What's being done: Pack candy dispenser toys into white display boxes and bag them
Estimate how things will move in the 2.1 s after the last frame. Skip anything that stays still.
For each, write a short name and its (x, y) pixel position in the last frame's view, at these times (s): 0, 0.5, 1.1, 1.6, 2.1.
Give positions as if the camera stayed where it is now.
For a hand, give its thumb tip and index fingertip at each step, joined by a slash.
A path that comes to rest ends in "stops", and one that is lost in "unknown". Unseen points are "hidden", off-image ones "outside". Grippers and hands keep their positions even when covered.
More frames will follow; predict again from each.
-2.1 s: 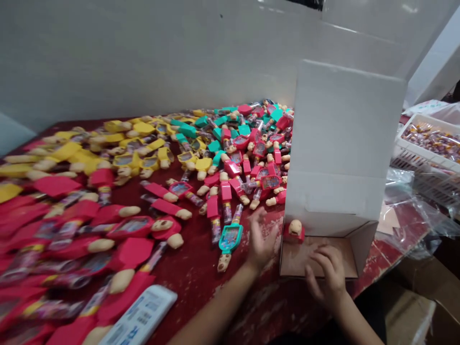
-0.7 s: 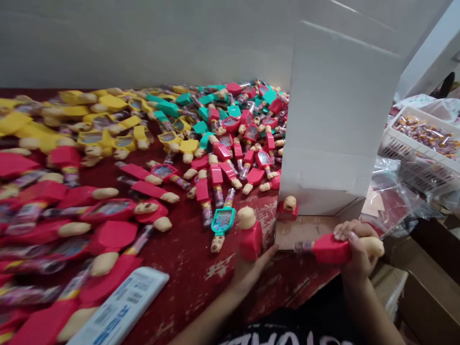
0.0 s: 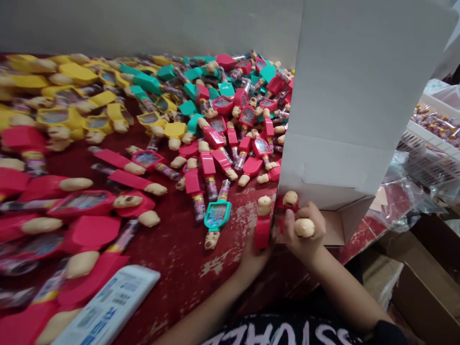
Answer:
white cardboard display box: (341, 134) (341, 134) (331, 132) (330, 136) (320, 127)
red candy dispenser toy: (300, 226) (280, 208) (280, 208) (280, 208) hidden
red candy dispenser toy: (262, 228) (278, 244) (301, 235) (288, 231) (274, 208)
left hand: (275, 237)/(268, 227) (270, 260)/(265, 243) (269, 234)/(267, 217) (270, 235)/(268, 217) (272, 237)/(272, 220)
right hand: (288, 210)/(293, 224) (277, 270)/(300, 226) (320, 230)/(327, 231) (297, 223)/(293, 225) (263, 204)/(267, 189)

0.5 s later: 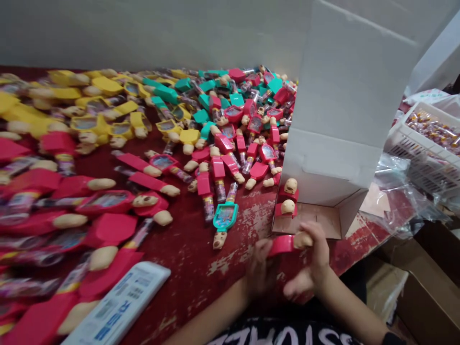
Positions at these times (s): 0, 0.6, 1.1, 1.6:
white cardboard display box: (338, 134) (333, 139) (332, 143) (323, 135)
red candy dispenser toy: (283, 244) (306, 235) (293, 230) (281, 209)
left hand: (275, 261)/(271, 244) (273, 236)/(272, 220) (274, 237)/(272, 220) (277, 239)/(277, 223)
right hand: (284, 266)/(305, 225) (323, 230)/(330, 230) (302, 223)/(299, 225) (270, 205)/(275, 191)

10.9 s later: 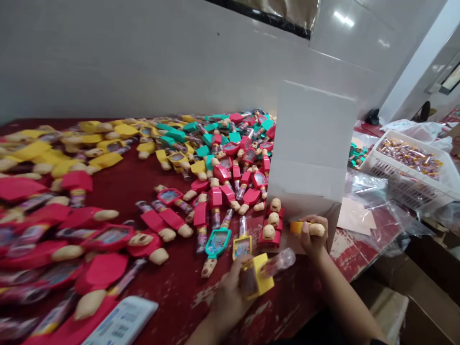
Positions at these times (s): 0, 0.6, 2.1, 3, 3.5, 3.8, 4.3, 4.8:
yellow candy dispenser toy: (300, 228) (300, 212) (295, 216) stops
yellow candy dispenser toy: (257, 276) (264, 270) (308, 258) (313, 218) stops
yellow candy dispenser toy: (242, 248) (242, 248) (242, 248) (242, 248) (241, 249) (259, 255) (304, 273) (302, 246)
left hand: (264, 280)/(251, 261) (268, 288)/(257, 259) (270, 283)/(265, 258) (262, 251)/(266, 243) (244, 261)/(244, 244) unknown
right hand: (304, 222)/(310, 223) (299, 208)/(303, 207) (300, 266)/(307, 257) (317, 224)/(315, 226) (303, 255)/(308, 245) (316, 259)/(313, 256) (300, 279)/(304, 274) (308, 250)/(302, 245)

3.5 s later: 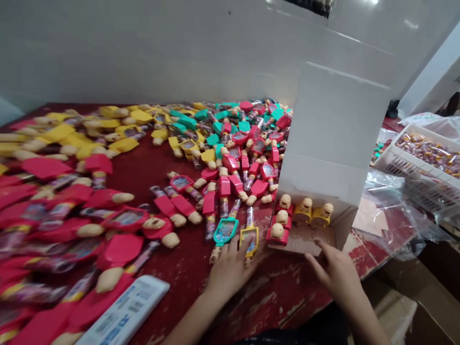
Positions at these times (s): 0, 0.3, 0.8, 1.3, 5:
yellow candy dispenser toy: (249, 241) (265, 249) (317, 276) (311, 243) (307, 229)
right hand: (311, 254)/(316, 243) (326, 261)/(322, 256) (309, 282)/(313, 276) (316, 250)/(310, 244) unknown

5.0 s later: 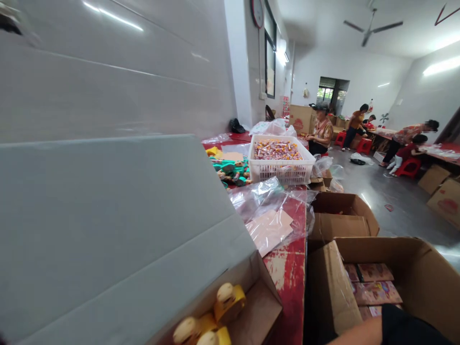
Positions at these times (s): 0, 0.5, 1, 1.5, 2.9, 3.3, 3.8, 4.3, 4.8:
yellow candy dispenser toy: hidden hidden hidden outside outside (246, 331) (236, 305) (228, 311) (228, 311)
yellow candy dispenser toy: hidden hidden hidden hidden hidden hidden outside outside (250, 338)

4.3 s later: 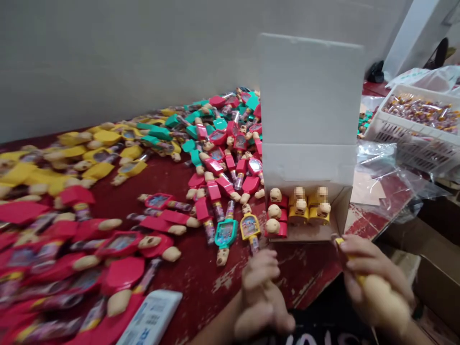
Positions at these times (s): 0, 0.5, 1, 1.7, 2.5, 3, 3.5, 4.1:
yellow candy dispenser toy: (363, 278) (325, 231) (302, 248) (293, 225) (300, 216) stops
yellow candy dispenser toy: (249, 226) (249, 226) (249, 226) (249, 226) (244, 226) (360, 241) (324, 250) (314, 216)
right hand: (342, 267)/(339, 268) (335, 224)/(335, 220) (297, 263)/(301, 266) (284, 230)/(291, 214) (310, 259)/(309, 246) (367, 226)/(371, 228) (322, 258)/(330, 266) (306, 215)/(321, 190)

